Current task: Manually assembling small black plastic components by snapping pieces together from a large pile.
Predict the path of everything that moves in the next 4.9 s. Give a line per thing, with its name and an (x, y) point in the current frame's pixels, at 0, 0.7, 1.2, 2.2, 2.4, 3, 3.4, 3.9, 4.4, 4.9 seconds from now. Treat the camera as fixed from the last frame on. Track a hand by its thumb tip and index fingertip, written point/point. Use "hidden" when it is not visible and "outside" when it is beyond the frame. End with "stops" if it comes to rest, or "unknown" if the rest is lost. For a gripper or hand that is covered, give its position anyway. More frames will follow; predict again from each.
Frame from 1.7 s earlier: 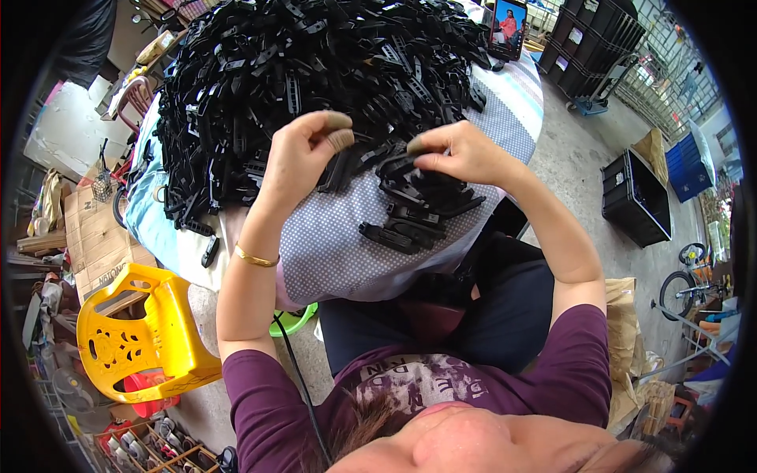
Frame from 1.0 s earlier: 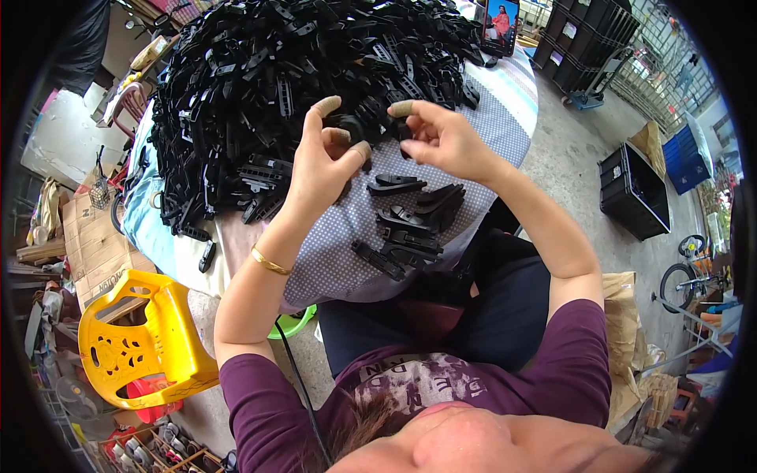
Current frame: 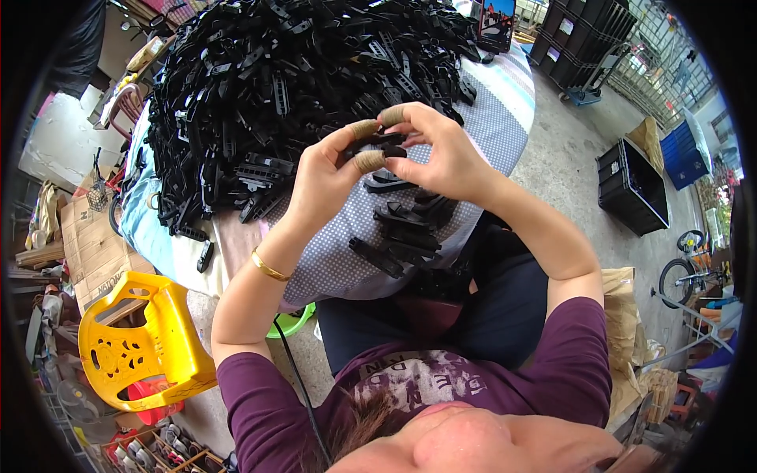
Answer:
black plastic clip piece: (374, 145) (375, 152) (403, 186) (403, 186) (403, 186) (403, 186) (403, 186) (403, 186) (403, 186) hidden
black plastic clip piece: hidden hidden (363, 166) (374, 151) (378, 149) (381, 154) (392, 142) (397, 172) (397, 172) hidden
black plastic clip lever: hidden hidden (417, 117) (422, 112) (392, 144) (391, 151) (397, 141) (400, 172) (400, 172) hidden
black plastic clip piece: hidden hidden hidden hidden hidden hidden hidden (354, 158) (354, 140) (365, 144)
left hand: (380, 153)/(378, 126) (379, 164)/(364, 111) (355, 179)/(353, 149) (374, 158)/(374, 139) (374, 161)/(379, 139) (385, 169)/(380, 125) (384, 163)/(357, 99) (343, 169)/(336, 158) (359, 151)/(357, 128) (366, 154)/(363, 124)
right hand: (390, 164)/(383, 133) (392, 162)/(382, 135) (418, 122)/(420, 112) (416, 130)/(407, 104) (383, 162)/(377, 138) (398, 175)/(382, 136) (406, 156)/(397, 133) (392, 99)/(395, 77) (388, 123)/(376, 104) (380, 155)/(371, 132)

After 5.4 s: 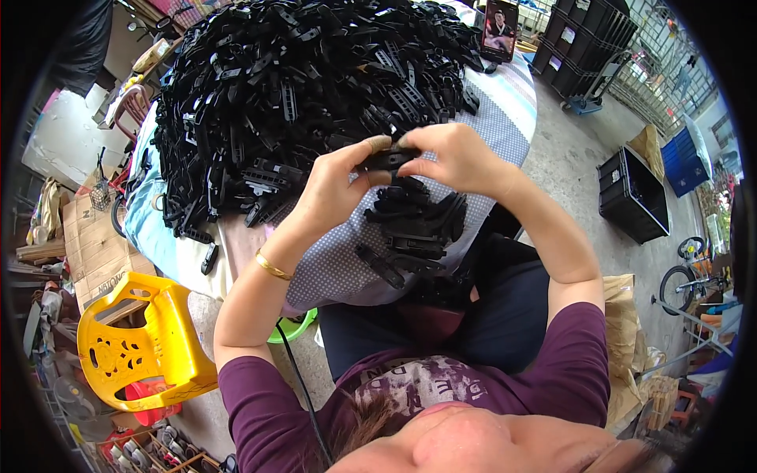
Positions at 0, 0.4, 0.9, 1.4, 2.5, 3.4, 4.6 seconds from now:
black plastic clip piece: (388, 158) (411, 190) (420, 211) stops
black plastic clip piece: hidden hidden (372, 158) (374, 156) (369, 157) (400, 190) (406, 202)
left hand: (380, 173)/(384, 139) (408, 204)/(411, 174) (389, 174)/(376, 140) (375, 160)/(372, 147) (379, 163)/(377, 137) (400, 200)/(404, 176) (358, 140)/(377, 139)
right hand: (404, 174)/(402, 147) (442, 131)/(450, 110) (397, 125)/(393, 114) (463, 120)/(467, 106) (394, 164)/(389, 148) (435, 115)/(425, 104) (392, 166)/(385, 147)

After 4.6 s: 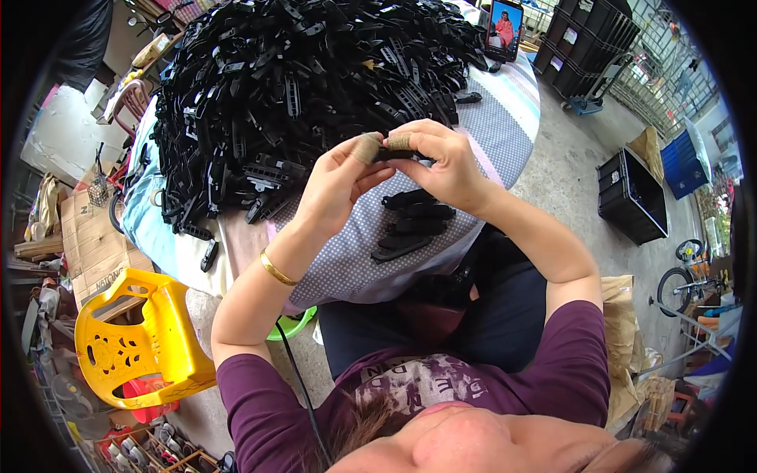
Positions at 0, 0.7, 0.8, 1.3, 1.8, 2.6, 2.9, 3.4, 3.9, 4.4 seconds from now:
black plastic clip piece: (396, 154) (389, 155) (388, 157) (396, 197) (396, 197) (396, 197) (396, 197) (396, 197) (396, 197) hidden
black plastic clip piece: hidden hidden hidden hidden (387, 114) (398, 136) (401, 124) (408, 135) (403, 152) (394, 197)
black plastic clip lever: (468, 98) (468, 98) (468, 98) (467, 105) (466, 99) (424, 131) (421, 124) (424, 135) (419, 153) hidden
left hand: (363, 137)/(381, 137) (391, 173)/(388, 135) (398, 175)/(394, 140) (377, 163)/(376, 149) (367, 127)/(382, 101) (405, 147)/(404, 133) (382, 121)/(397, 120) (402, 148)/(401, 127) (398, 171)/(403, 144) (365, 137)/(365, 124)
right hand: (396, 164)/(389, 145) (400, 173)/(395, 146) (409, 174)/(403, 150) (472, 109)/(464, 95) (463, 107)/(457, 89) (415, 137)/(414, 122) (420, 127)/(423, 121) (419, 130)/(428, 94) (428, 142)/(415, 129) (403, 119)/(409, 101)

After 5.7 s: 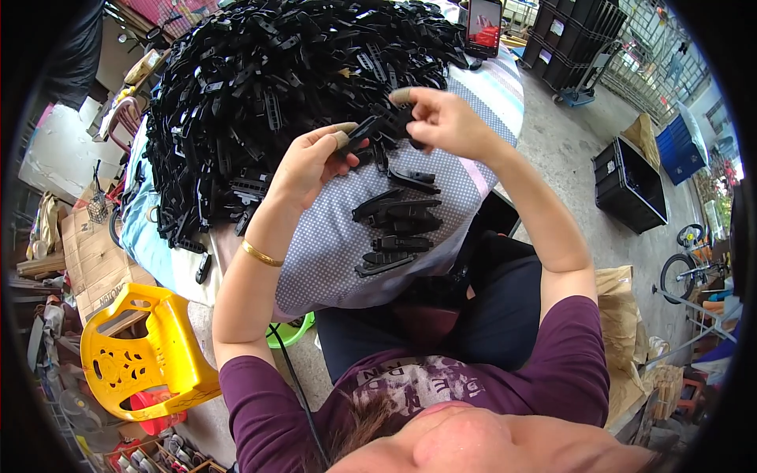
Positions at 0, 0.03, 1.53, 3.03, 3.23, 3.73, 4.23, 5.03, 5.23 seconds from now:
black plastic clip piece: (358, 135) (359, 135) (381, 189) hidden hidden hidden hidden hidden hidden
black plastic clip piece: hidden hidden hidden (369, 150) (376, 152) (382, 170) (387, 188) stops
left hand: (339, 134)/(354, 124) (339, 135)/(355, 125) (363, 202)/(369, 177) (378, 166)/(370, 146) (380, 169)/(376, 146) (381, 183)/(377, 165) (357, 147)/(352, 123) (349, 132)/(355, 120) (349, 133)/(359, 120)
right hand: (410, 129)/(395, 110) (409, 123)/(392, 104) (395, 124)/(392, 114) (386, 159)/(372, 135) (392, 166)/(376, 140) (404, 114)/(399, 102) (382, 142)/(385, 130) (401, 140)/(395, 135) (386, 134)/(379, 135)

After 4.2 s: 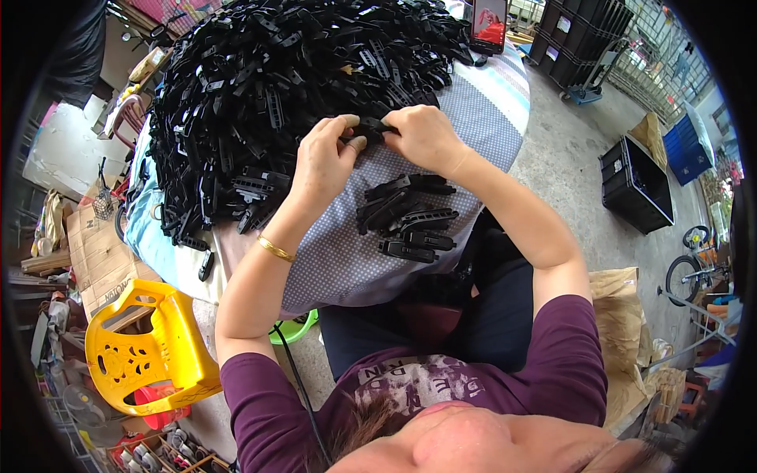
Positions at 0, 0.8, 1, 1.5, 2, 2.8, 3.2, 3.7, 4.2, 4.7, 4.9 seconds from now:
black plastic clip piece: (354, 131) (353, 122) (354, 128) (354, 121) (366, 120) (376, 138) (375, 144) (372, 148) (389, 187) stops
black plastic clip lever: (378, 127) (381, 122) (369, 117) (374, 119) (385, 120) (393, 136) (386, 144) (382, 147) (392, 185) stops
black plastic clip piece: hidden hidden hidden hidden hidden hidden hidden hidden hidden (372, 130) (347, 130)
left hand: (360, 144)/(355, 121) (352, 130)/(358, 118) (351, 131)/(361, 118) (368, 132)/(360, 107) (354, 133)/(360, 108) (366, 147)/(369, 108) (376, 159)/(381, 117) (375, 160)/(375, 122) (400, 142)/(407, 119) (369, 141)/(371, 121) (345, 126)/(348, 115)
right hand: (385, 139)/(388, 127) (404, 138)/(398, 133) (388, 132)/(382, 133) (388, 137)/(390, 136) (393, 129)/(385, 114) (386, 158)/(378, 120) (396, 158)/(385, 126) (416, 100)/(405, 81) (442, 88)/(436, 79) (432, 104)/(428, 93) (437, 116)/(432, 100)

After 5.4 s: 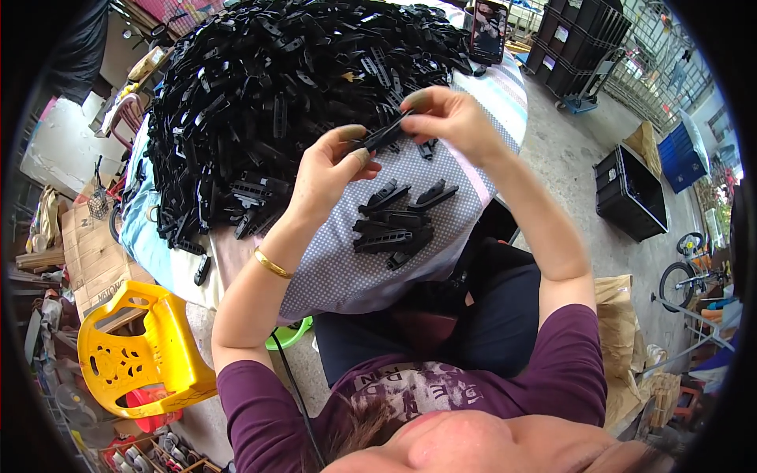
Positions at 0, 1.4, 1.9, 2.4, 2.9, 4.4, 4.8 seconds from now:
black plastic clip piece: (378, 137) (401, 202) hidden hidden hidden hidden hidden
black plastic clip piece: hidden hidden hidden (399, 171) (374, 139) hidden hidden
black plastic clip lever: hidden hidden (434, 119) (414, 124) (391, 137) hidden hidden
black plastic clip lever: hidden hidden hidden hidden hidden (421, 112) (438, 111)
left hand: (363, 150)/(361, 133) (409, 218)/(421, 196) (413, 154)/(424, 152) (382, 169)/(401, 159) (386, 151)/(386, 129) (416, 153)/(426, 140) (398, 118)/(400, 109)
right hand: (402, 123)/(399, 109) (441, 110)/(439, 104) (435, 132)/(436, 116) (433, 120)/(419, 111) (408, 139)/(395, 127) (424, 119)/(422, 109) (442, 121)/(436, 109)

